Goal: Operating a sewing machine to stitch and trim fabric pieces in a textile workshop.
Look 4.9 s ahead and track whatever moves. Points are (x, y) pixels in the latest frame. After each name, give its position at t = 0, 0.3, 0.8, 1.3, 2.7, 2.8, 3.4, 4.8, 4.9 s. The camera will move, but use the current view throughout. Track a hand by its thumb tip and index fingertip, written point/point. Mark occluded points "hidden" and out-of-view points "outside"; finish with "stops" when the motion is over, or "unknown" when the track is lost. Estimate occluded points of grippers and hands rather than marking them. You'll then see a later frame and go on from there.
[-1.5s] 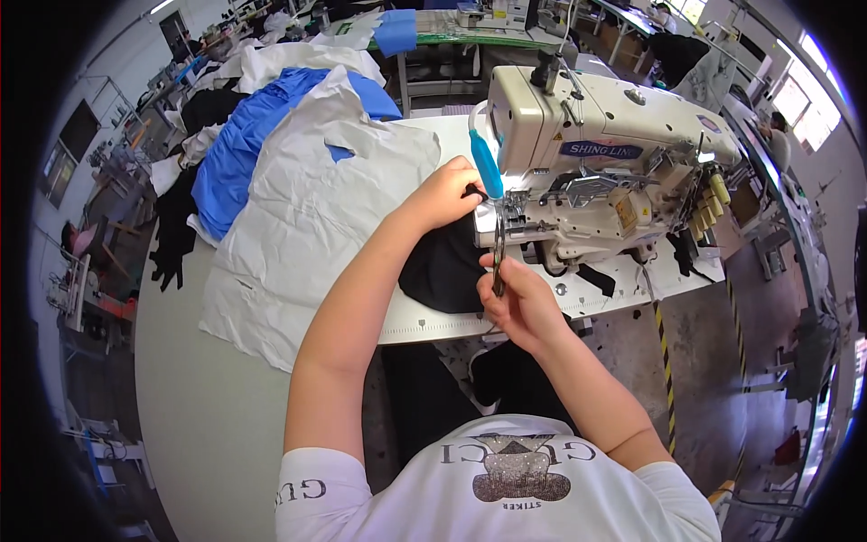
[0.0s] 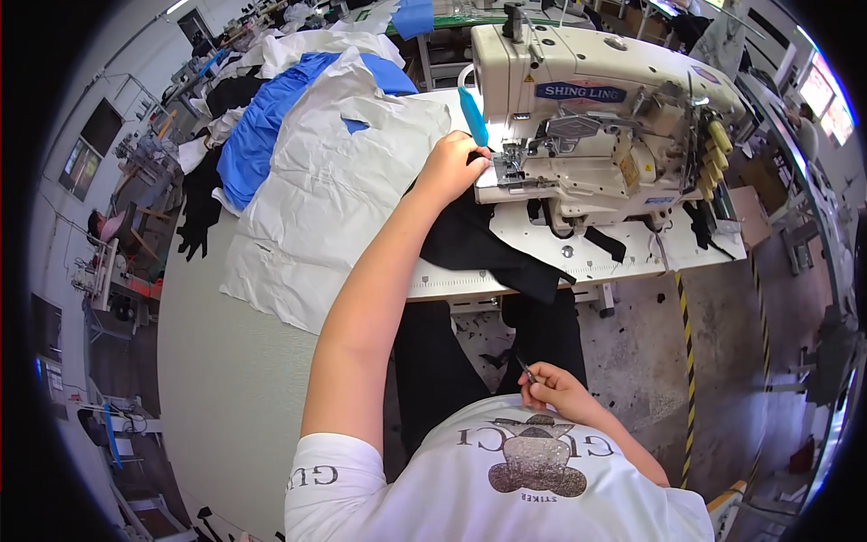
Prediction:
black fabric piece: (467, 237) (466, 236) (455, 228) (451, 226) (445, 224) (445, 224) (460, 219) stops
metal thread snips: (527, 371) (515, 359) (511, 219) (499, 195) (490, 190) (489, 190) (504, 238) (521, 262) (522, 263)
right hand: (529, 389)/(521, 383) (514, 373)/(505, 367) (521, 221)/(500, 228) (507, 189)/(487, 193) (492, 178)/(480, 182) (492, 179)/(480, 182) (509, 243)/(491, 253) (526, 270)/(510, 278) unknown

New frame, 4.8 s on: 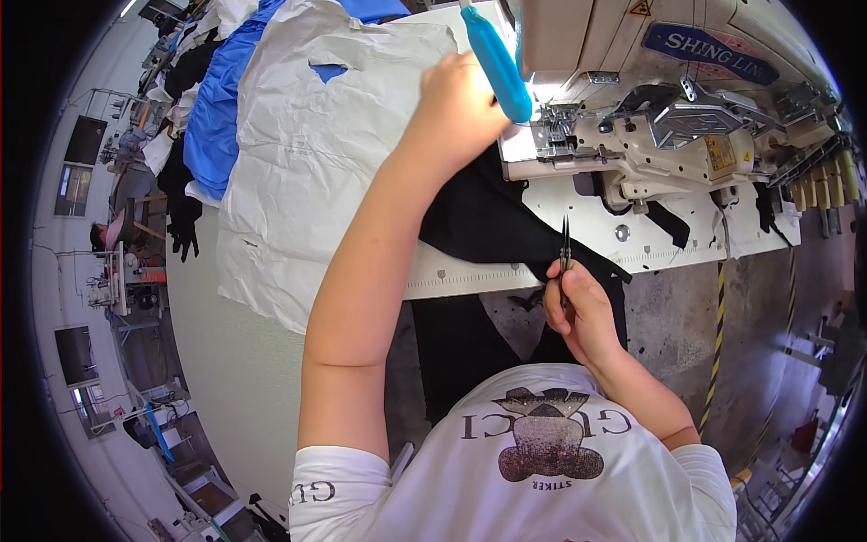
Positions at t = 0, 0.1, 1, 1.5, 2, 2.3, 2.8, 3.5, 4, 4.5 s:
metal thread snips: (565, 255) (566, 255) (577, 258) (581, 260) (576, 259) (576, 260) (631, 268) (690, 176) (689, 150) (696, 151)
left hand: (520, 102)/(505, 101) (533, 115)/(519, 111) (530, 109)/(509, 114) (480, 97)/(468, 94) (425, 86)/(415, 89) (449, 76)/(456, 65) (540, 94)/(554, 91) (565, 99)/(593, 104) (560, 102)/(571, 115) (531, 126)/(534, 119)

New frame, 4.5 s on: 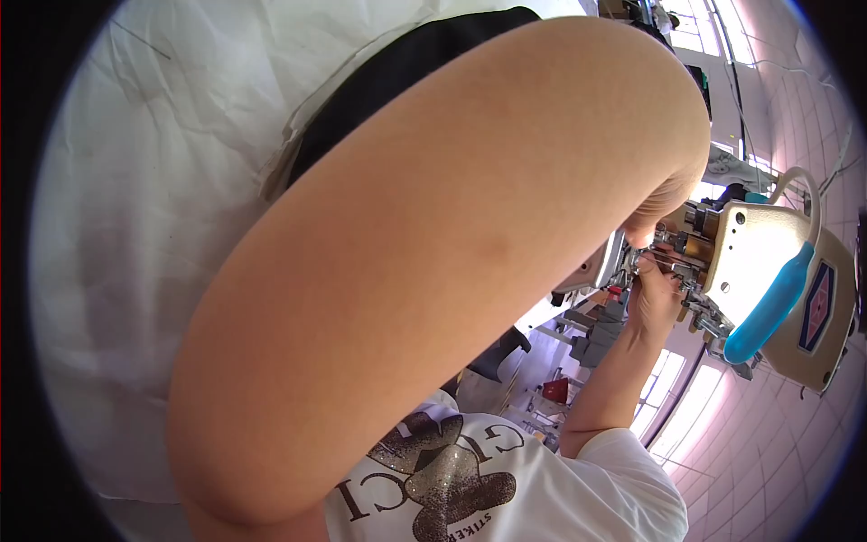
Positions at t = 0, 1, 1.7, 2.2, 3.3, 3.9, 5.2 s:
black fabric piece: (393, 75) (393, 75) (393, 75) (430, 232) (397, 309) (390, 363) (419, 410)
metal thread snips: (639, 263) hidden hidden hidden (511, 399) (515, 440) (574, 410)
left hand: (619, 228)/(612, 207) (631, 214)/(616, 185) (641, 152)/(619, 133) (597, 33)/(578, 23) (506, 503)/(531, 431) (489, 502)/(471, 435) (558, 496)/(484, 459)
right hand: (638, 254)/(661, 231) (662, 241)/(679, 217) (661, 242)/(679, 217) (659, 253)/(665, 236) (512, 407)/(505, 401) (499, 456)/(505, 432) (554, 428)/(537, 423)

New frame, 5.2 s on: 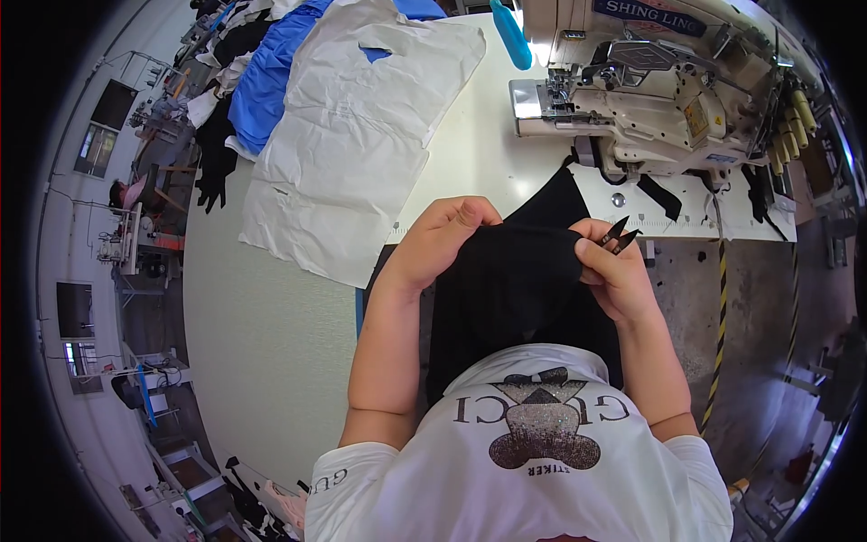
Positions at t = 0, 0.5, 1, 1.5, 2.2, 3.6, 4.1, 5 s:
black fabric piece: (518, 271) (524, 271) (529, 272) (525, 283) (530, 290) (536, 293) (537, 294) (547, 291)
metal thread snips: (614, 240) (616, 234) (614, 234) (600, 269) (603, 244) (640, 265) (657, 254) (634, 258)
left hand: (477, 200)/(496, 236) (513, 228)/(519, 237) (513, 241)/(521, 247) (532, 253)/(535, 246) (537, 253)/(543, 243) (539, 244)/(553, 257) (533, 245)/(551, 257) (548, 241)/(541, 277)
right hand: (578, 243)/(567, 243) (580, 238)/(570, 237) (578, 239)/(566, 236) (567, 256)/(568, 241) (571, 243)/(561, 237) (605, 239)/(618, 231) (616, 231)/(615, 234) (597, 229)/(597, 235)

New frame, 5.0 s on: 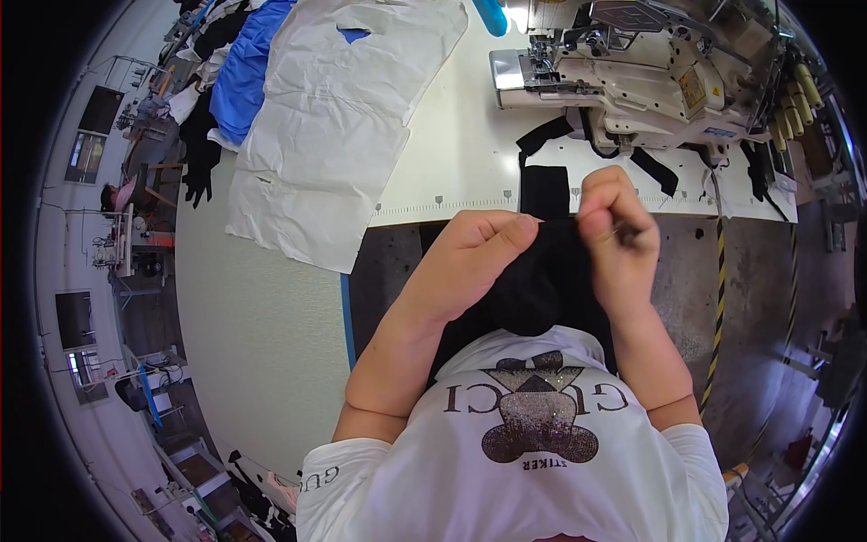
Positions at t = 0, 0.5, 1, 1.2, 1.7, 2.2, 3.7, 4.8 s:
black fabric piece: (535, 271) (537, 270) (539, 271) (540, 272) (538, 272) (526, 268) (536, 259) (511, 281)
metal thread snips: (627, 236) (599, 245) (591, 282) (588, 276) (580, 280) (595, 233) (625, 196) (564, 225)
left hand: (531, 219)/(526, 258) (536, 218)/(523, 257) (545, 230)/(538, 240) (542, 230)/(541, 238) (544, 236)/(539, 232) (513, 209)/(532, 226) (506, 248)/(510, 226) (516, 263)/(508, 242)
right hand: (585, 205)/(585, 211) (562, 222)/(575, 219) (560, 244)/(569, 230) (577, 222)/(588, 217) (561, 237)/(571, 228) (569, 230)/(563, 232) (588, 188)/(592, 186) (539, 259)/(541, 243)

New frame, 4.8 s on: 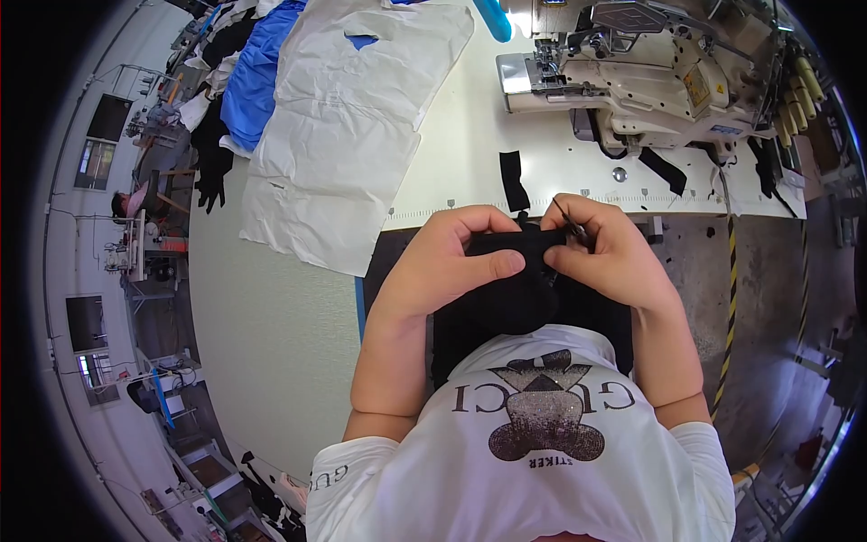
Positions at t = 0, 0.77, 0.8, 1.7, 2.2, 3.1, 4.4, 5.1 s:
metal thread snips: (573, 226) (586, 215) (588, 213) (579, 215) (582, 213) (578, 242) (578, 229) (589, 235)
left hand: (526, 264)/(519, 244) (533, 264)/(529, 250) (534, 269)/(529, 254) (536, 255)/(522, 248) (544, 277)/(520, 261) (523, 245)/(517, 274) (532, 263)/(514, 263) (539, 265)/(517, 269)
right hand: (549, 261)/(550, 244) (545, 258)/(552, 246) (548, 259)/(554, 246) (538, 257)/(555, 246) (536, 257)/(555, 249) (541, 274)/(549, 269) (524, 268)/(547, 259) (539, 260)/(556, 258)

